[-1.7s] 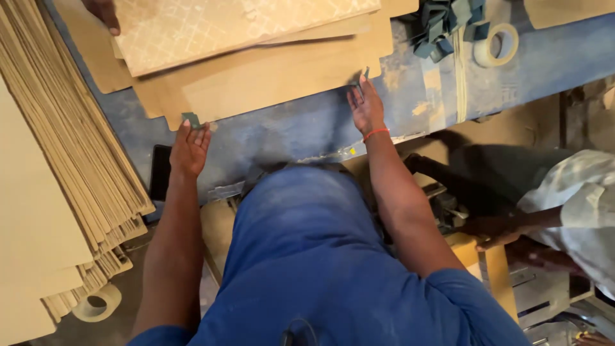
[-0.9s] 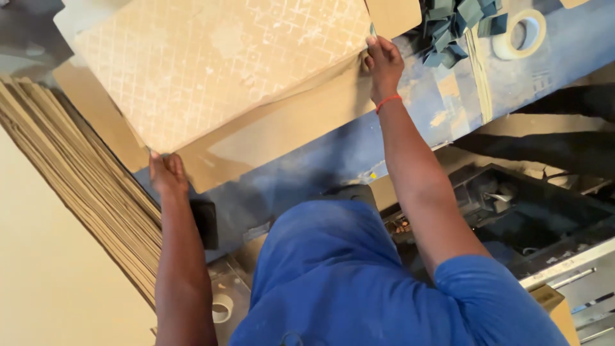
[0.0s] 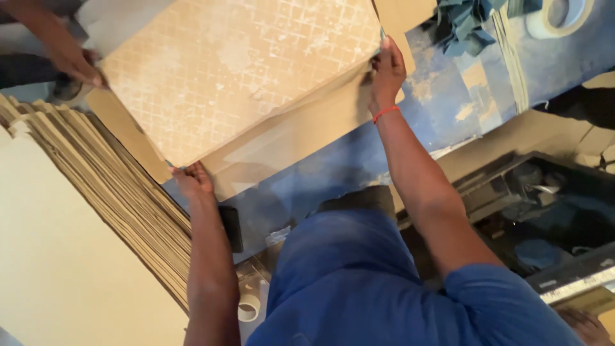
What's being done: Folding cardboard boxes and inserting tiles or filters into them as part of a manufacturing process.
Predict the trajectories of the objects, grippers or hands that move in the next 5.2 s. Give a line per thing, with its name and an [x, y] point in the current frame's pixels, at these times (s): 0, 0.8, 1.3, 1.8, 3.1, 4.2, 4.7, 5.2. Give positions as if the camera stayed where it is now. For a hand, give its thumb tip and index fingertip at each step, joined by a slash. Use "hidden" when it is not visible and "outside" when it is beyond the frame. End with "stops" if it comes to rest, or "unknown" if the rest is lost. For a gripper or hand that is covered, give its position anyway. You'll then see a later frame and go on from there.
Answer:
yellow-brown folding cardboard box: [255, 91] [258, 73] [240, 85] [236, 81] [250, 82] [306, 158] [366, 185] [394, 200]
beige tile stack with lattice pattern: [240, 62] [240, 62] [240, 62] [240, 62] [243, 71] [320, 201] [377, 253] [396, 263]
left hand: [169, 169]/[176, 157] [180, 164]/[175, 161] [179, 155]/[161, 165] [204, 164]/[173, 161] [109, 86]/[120, 88] [176, 156]/[176, 144] [263, 182]/[273, 144] [331, 181]/[340, 145]
right hand: [384, 43]/[382, 37] [388, 44]/[407, 38] [373, 65]/[364, 45] [379, 74]/[375, 67] [353, 64]/[365, 17] [416, 270]/[443, 238] [428, 331]/[462, 312] outside/[453, 336]

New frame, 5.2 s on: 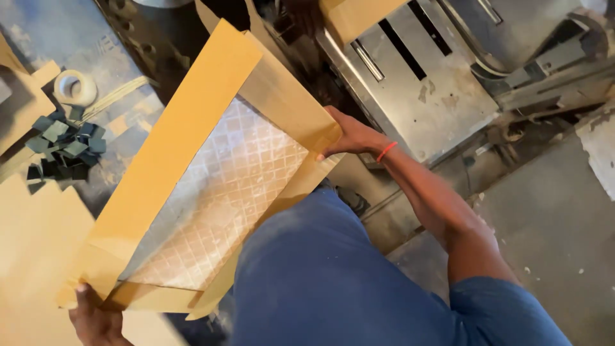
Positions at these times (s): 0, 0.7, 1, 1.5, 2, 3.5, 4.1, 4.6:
yellow-brown folding cardboard box: [207, 183] [232, 187] [228, 192] [232, 190] [256, 133] [312, 76] [323, 44] [348, 7]
beige tile stack with lattice pattern: [216, 197] [242, 198] [243, 202] [242, 198] [263, 141] [307, 81] [320, 45] [344, 6]
left hand: [79, 287]/[77, 270] [99, 247]/[105, 242] [104, 244]/[103, 233] [113, 238]/[112, 229] [149, 181]/[146, 179] [207, 111]/[210, 115] [209, 69]/[209, 73] outside
right hand: [321, 159]/[315, 118] [352, 189]/[355, 146] [352, 191]/[355, 148] [352, 188]/[354, 144] [364, 123]/[367, 92] [369, 76]/[403, 81] [387, 46]/[420, 44] [380, 33]/[409, 30]

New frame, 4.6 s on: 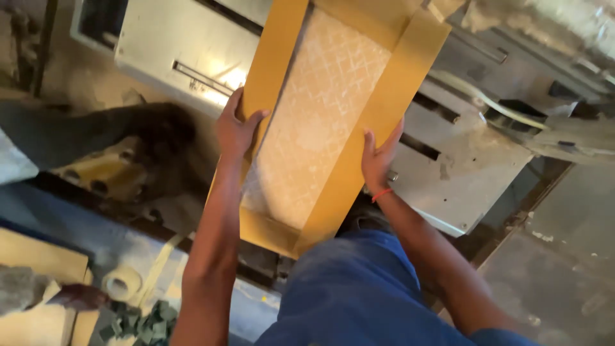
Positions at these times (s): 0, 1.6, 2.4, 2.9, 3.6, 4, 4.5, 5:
yellow-brown folding cardboard box: [322, 115] [365, 17] hidden hidden hidden hidden hidden hidden
beige tile stack with lattice pattern: [317, 115] [368, 11] hidden hidden hidden hidden hidden hidden
dark green plastic corner protector: hidden hidden hidden outside [326, 335] outside outside outside
dark green plastic corner protector: hidden hidden [175, 301] outside [272, 315] [277, 287] [235, 329] [232, 330]
left hand: [261, 117]/[238, 95] [291, 68]/[267, 93] unknown
right hand: [370, 125]/[402, 109] [404, 28]/outside [175, 301]/[167, 300] [246, 345]/outside [272, 315]/[269, 308] [284, 294]/[272, 284] [236, 331]/[234, 321] [230, 331]/[231, 326]

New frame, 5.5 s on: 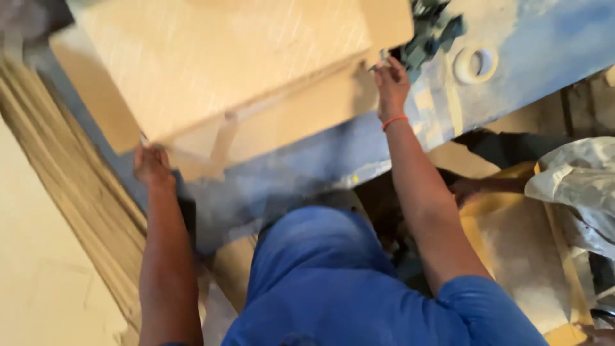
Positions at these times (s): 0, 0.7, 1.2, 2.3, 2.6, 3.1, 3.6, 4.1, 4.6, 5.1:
yellow-brown folding cardboard box: [235, 62] [235, 62] [240, 69] [247, 43] [245, 43] [249, 42] [245, 53] [251, 61] [250, 50] [243, 34]
dark green plastic corner protector: [145, 141] [159, 148] [160, 149] [157, 126] [159, 132] [159, 135] hidden hidden hidden hidden
dark green plastic corner protector: [381, 60] [368, 54] [369, 56] [379, 53] [380, 53] [381, 56] hidden hidden hidden hidden
left hand: [144, 147]/[143, 142] [154, 149]/[157, 145] [158, 150]/[162, 149] [155, 130]/[150, 128] [158, 135]/[151, 130] [156, 137]/[148, 131] [152, 133]/[149, 136] [179, 112]/[147, 112] [183, 123]/[152, 116] [151, 57]/[121, 47]
right hand: [381, 69]/[387, 63] [373, 54]/[369, 52] [374, 55]/[390, 56] [382, 49]/[391, 47] [385, 51]/[395, 49] [383, 52]/[388, 46] [371, 80]/[376, 54] [378, 83]/[364, 73] [368, 71]/[373, 63] [370, 68]/[374, 63]

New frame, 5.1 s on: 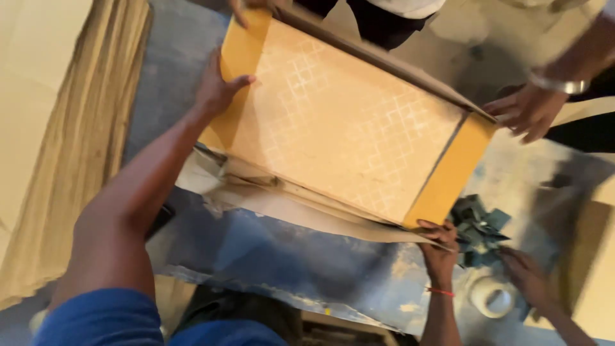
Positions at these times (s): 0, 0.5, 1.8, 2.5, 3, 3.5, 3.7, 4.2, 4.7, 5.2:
yellow-brown folding cardboard box: [341, 130] [347, 142] [294, 215] outside outside outside outside outside outside outside
beige tile stack with lattice pattern: [346, 120] [346, 120] [306, 233] outside outside outside outside outside outside outside
left hand: [254, 85]/[238, 57] [183, 182]/[206, 153] [193, 110]/[199, 115] [329, 230]/[331, 211] [396, 330]/[387, 321] outside outside outside outside outside
right hand: [416, 237]/[422, 237] [418, 220]/[427, 218] [367, 298]/[389, 273] outside outside outside outside outside outside outside

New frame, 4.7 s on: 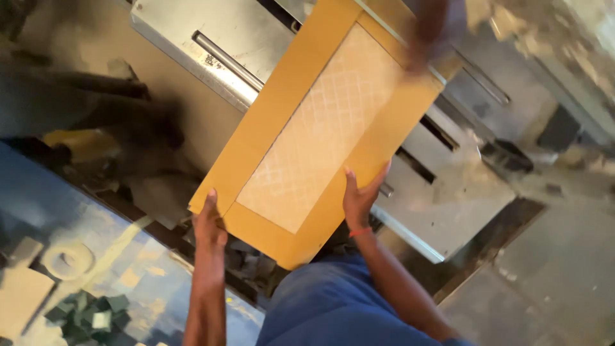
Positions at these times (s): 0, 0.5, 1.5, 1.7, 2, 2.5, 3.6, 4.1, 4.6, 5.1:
yellow-brown folding cardboard box: [322, 130] [381, 55] hidden hidden hidden hidden hidden hidden hidden hidden
beige tile stack with lattice pattern: [322, 130] [382, 53] hidden hidden hidden hidden hidden hidden hidden hidden
dark green plastic corner protector: hidden hidden hidden hidden outside outside hidden [295, 321] [302, 328] [299, 316]
dark green plastic corner protector: hidden hidden [111, 271] [111, 271] [96, 275] [132, 302] [203, 252] [212, 242] [214, 249] [230, 237]
left hand: [212, 193]/[212, 184] [292, 114]/[290, 117] outside unknown
right hand: [349, 170]/[387, 158] [412, 95]/[422, 77] [104, 313]/[95, 311] [59, 338]/outside [38, 341]/[33, 340] outside [218, 300]/[206, 294] [215, 284]/[200, 283] [222, 294]/[208, 291] [239, 277]/[227, 271]

